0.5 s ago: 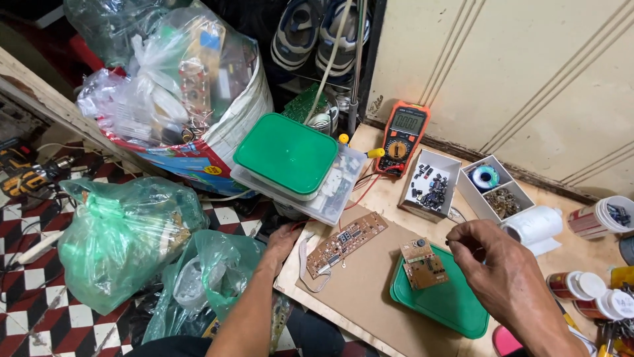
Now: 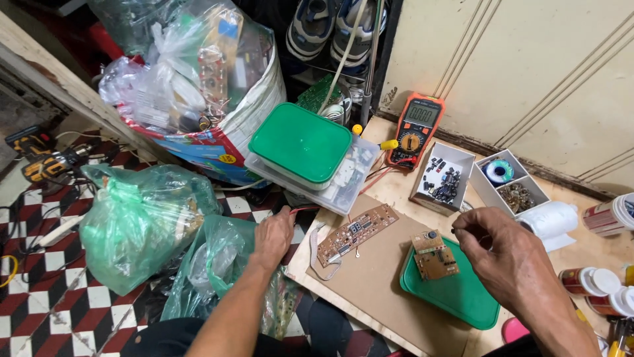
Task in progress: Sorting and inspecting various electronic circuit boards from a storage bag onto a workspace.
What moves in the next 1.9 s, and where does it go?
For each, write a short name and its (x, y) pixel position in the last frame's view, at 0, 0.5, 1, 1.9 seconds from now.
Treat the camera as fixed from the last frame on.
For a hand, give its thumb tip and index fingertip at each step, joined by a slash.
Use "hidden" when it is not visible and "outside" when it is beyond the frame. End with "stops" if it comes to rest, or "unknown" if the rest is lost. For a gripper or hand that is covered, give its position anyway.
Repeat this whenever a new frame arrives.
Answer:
green plastic bag with circuit boards, open: (220, 273) (220, 273) (220, 273) (169, 309)
red and black multimeter test leads: (303, 209) (302, 199) (299, 242) (296, 237)
left hand: (293, 216)/(285, 220) (299, 201)/(291, 206) (304, 220)/(300, 209) (77, 231)/(98, 222)
right hand: (465, 240)/(461, 234) (464, 249)/(458, 246) (291, 273)/(286, 269) (323, 232)/(313, 222)

